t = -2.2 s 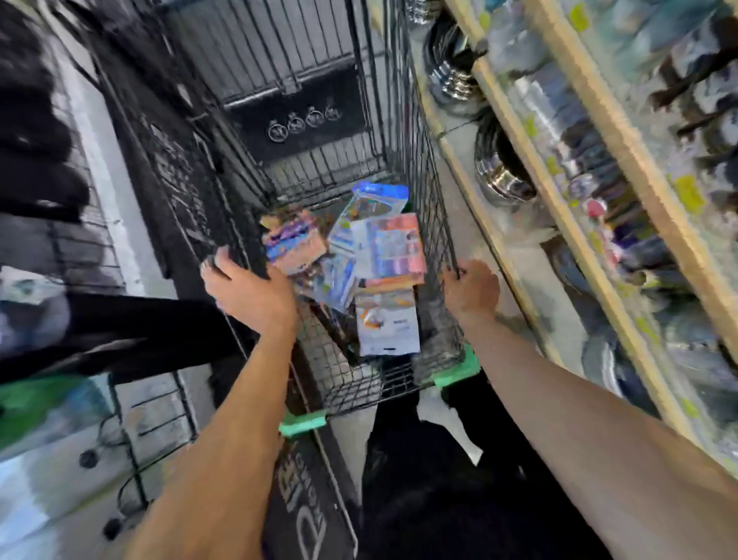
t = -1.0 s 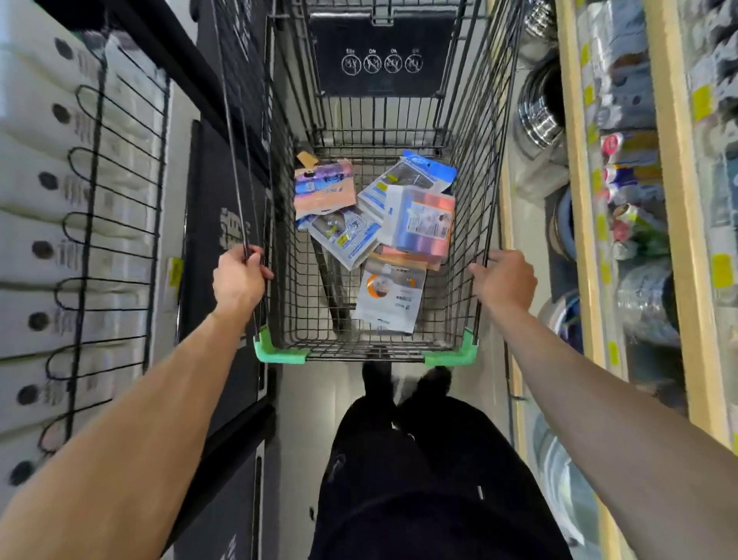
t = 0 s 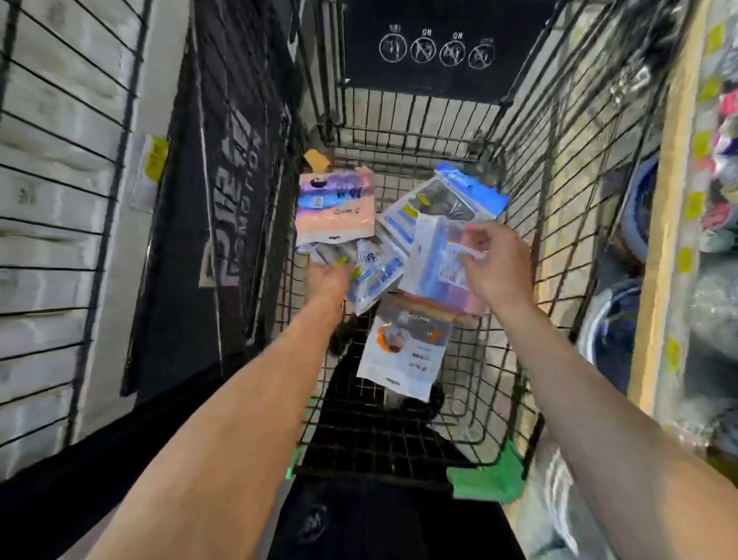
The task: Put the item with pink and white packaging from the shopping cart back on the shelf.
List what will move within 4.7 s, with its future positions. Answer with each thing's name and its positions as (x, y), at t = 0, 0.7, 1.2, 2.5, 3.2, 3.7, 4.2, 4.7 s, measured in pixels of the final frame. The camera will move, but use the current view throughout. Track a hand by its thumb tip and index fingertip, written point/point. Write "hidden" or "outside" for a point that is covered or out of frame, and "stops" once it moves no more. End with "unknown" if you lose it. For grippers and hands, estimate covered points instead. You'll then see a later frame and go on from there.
peach pack of blue and purple bag rolls: (336, 206) (312, 199) (325, 248) (360, 176) hidden hidden hidden hidden
pink and white bag pack: (446, 263) (438, 290) (417, 212) (425, 210) outside outside outside outside
left hand: (352, 265)/(341, 273) (322, 209)/(323, 198) (337, 224)/(341, 224) (325, 199)/(320, 199) outside outside unknown
right hand: (462, 257)/(460, 234) (423, 282)/(439, 258) (406, 236)/(421, 218) (439, 227)/(456, 226) outside outside outside unknown

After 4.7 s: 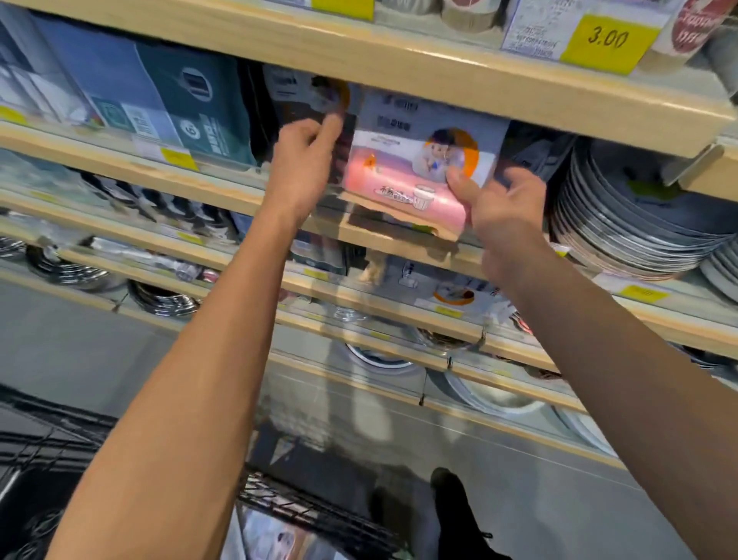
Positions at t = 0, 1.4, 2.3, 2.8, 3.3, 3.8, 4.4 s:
pink and white bag pack: (285, 537) (285, 537) (285, 537) (265, 529) (268, 555) outside outside
grey and white bag pack: (274, 539) (274, 539) outside outside outside outside outside
left hand: (345, 119)/(341, 152) (163, 455)/(176, 443) outside outside outside outside outside
right hand: (445, 168)/(470, 170) (231, 446)/(240, 444) outside/(301, 532) (269, 552)/(285, 546) outside outside outside

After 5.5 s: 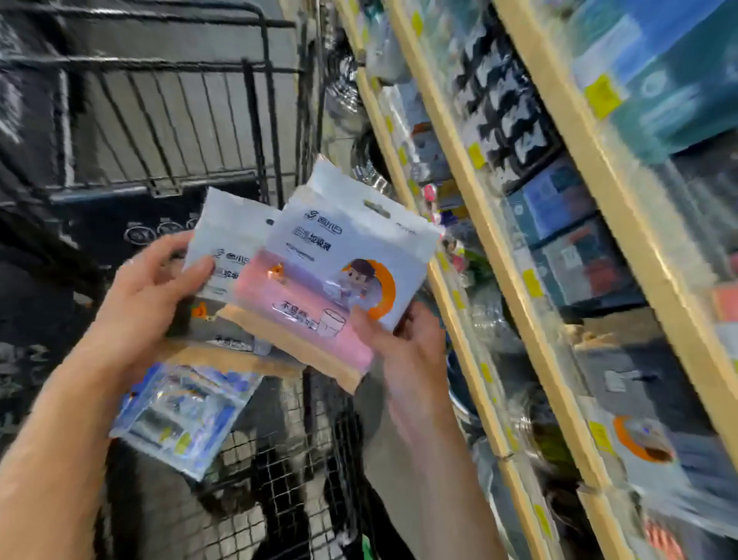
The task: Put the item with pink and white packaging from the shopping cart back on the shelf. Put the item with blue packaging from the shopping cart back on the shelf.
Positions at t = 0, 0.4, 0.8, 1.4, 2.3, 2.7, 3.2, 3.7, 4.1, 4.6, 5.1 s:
pink and white bag pack: (334, 271) (589, 232) outside outside hidden hidden hidden hidden hidden hidden hidden
grey and white bag pack: (225, 277) (520, 161) (676, 96) (709, 106) outside outside outside stops
blue and white pack of black bag rolls: (184, 416) (184, 416) (184, 416) (184, 416) (184, 416) (184, 416) (184, 416) (184, 416) (152, 401) (166, 400) (165, 403)
blue and white pack of black bag rolls: (272, 319) (272, 319) (272, 319) (272, 319) (272, 319) (272, 319) (272, 319) (272, 319) (263, 321) (283, 311) (279, 306)
left hand: (209, 259)/(218, 238) (498, 157)/(501, 138) (633, 49)/(645, 17) (659, 60)/(668, 30) (736, 176)/outside (729, 166)/outside (604, 176)/(622, 166) (245, 278)/(249, 266) (152, 412)/(135, 416) (187, 414)/(182, 425) (177, 409)/(169, 419)
right hand: (348, 320)/(362, 294) (595, 289)/(622, 269) outside outside outside outside (629, 225)/(636, 216) (271, 281)/(268, 280) (227, 368)/(236, 367) (239, 339)/(263, 342) (233, 339)/(244, 338)

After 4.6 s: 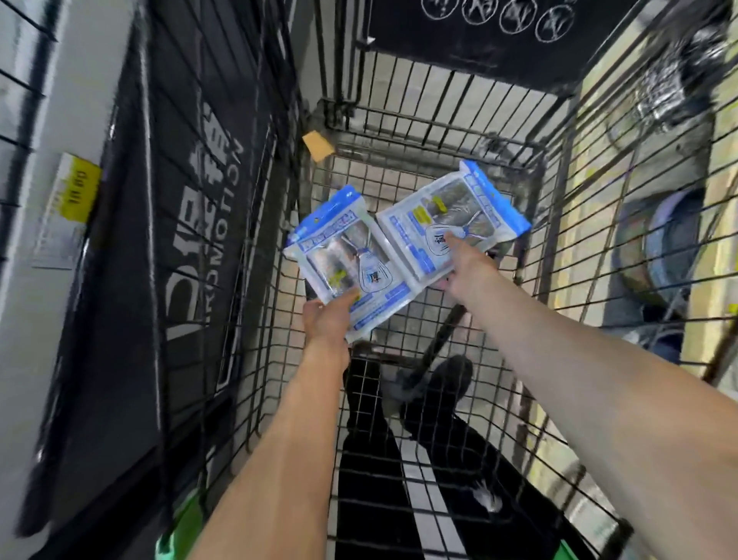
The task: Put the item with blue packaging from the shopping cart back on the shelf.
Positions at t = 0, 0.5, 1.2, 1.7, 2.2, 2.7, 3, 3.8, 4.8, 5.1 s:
blue and white pack of black bag rolls: (452, 222) (463, 215) (718, 166) outside hidden outside outside hidden hidden hidden
left hand: (360, 289)/(343, 295) (359, 279)/(344, 285) (553, 147)/(509, 81) unknown
right hand: (434, 232)/(448, 248) (446, 228)/(457, 233) outside unknown

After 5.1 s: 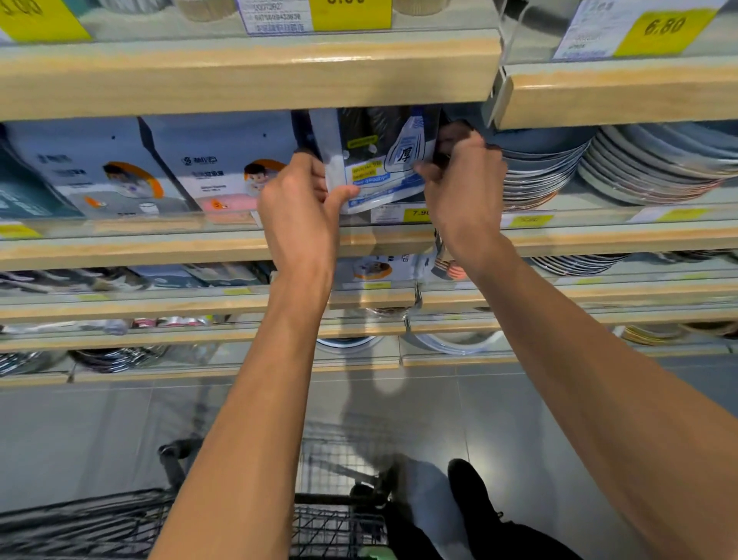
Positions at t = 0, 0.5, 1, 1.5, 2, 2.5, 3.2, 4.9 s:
grey and white bag pack: (101, 167) (101, 167) (101, 167) (101, 167) (101, 167) (101, 167) (91, 166) (20, 176)
blue and white pack of black bag rolls: (378, 156) (370, 151) (361, 156) (372, 161) (381, 159) (381, 159) (381, 159) hidden
left hand: (361, 182)/(331, 175) (312, 159)/(301, 170) (322, 211)/(315, 199) (352, 185)/(343, 162) (324, 212)/(301, 178) (220, 218)/(181, 170) (90, 198)/(70, 185) outside
right hand: (424, 154)/(437, 148) (412, 153)/(445, 153) (431, 201)/(449, 194) (400, 139)/(430, 158) (412, 183)/(440, 179) (274, 173)/(304, 165) (128, 203)/(134, 179) outside

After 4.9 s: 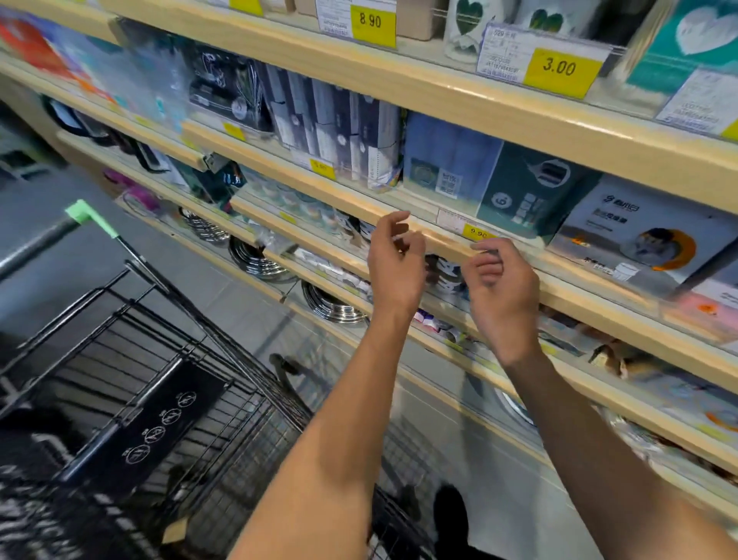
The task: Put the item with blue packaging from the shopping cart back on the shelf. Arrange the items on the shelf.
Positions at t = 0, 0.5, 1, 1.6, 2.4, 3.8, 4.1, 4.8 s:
black wire shopping cart with green corners: (190, 456) (190, 456) (231, 465) (180, 411) (58, 334) outside stops
left hand: (417, 234)/(411, 214) (282, 342)/(284, 336) outside outside outside (6, 155)/(14, 151) (69, 83)/(84, 86) (197, 78)/(196, 81)
right hand: (465, 257)/(467, 248) (323, 352)/(323, 357) (294, 465)/(297, 455) (205, 361)/(217, 346) (79, 265)/(93, 260) (41, 140)/(39, 140) (99, 97)/(101, 97) (248, 111)/(259, 112)

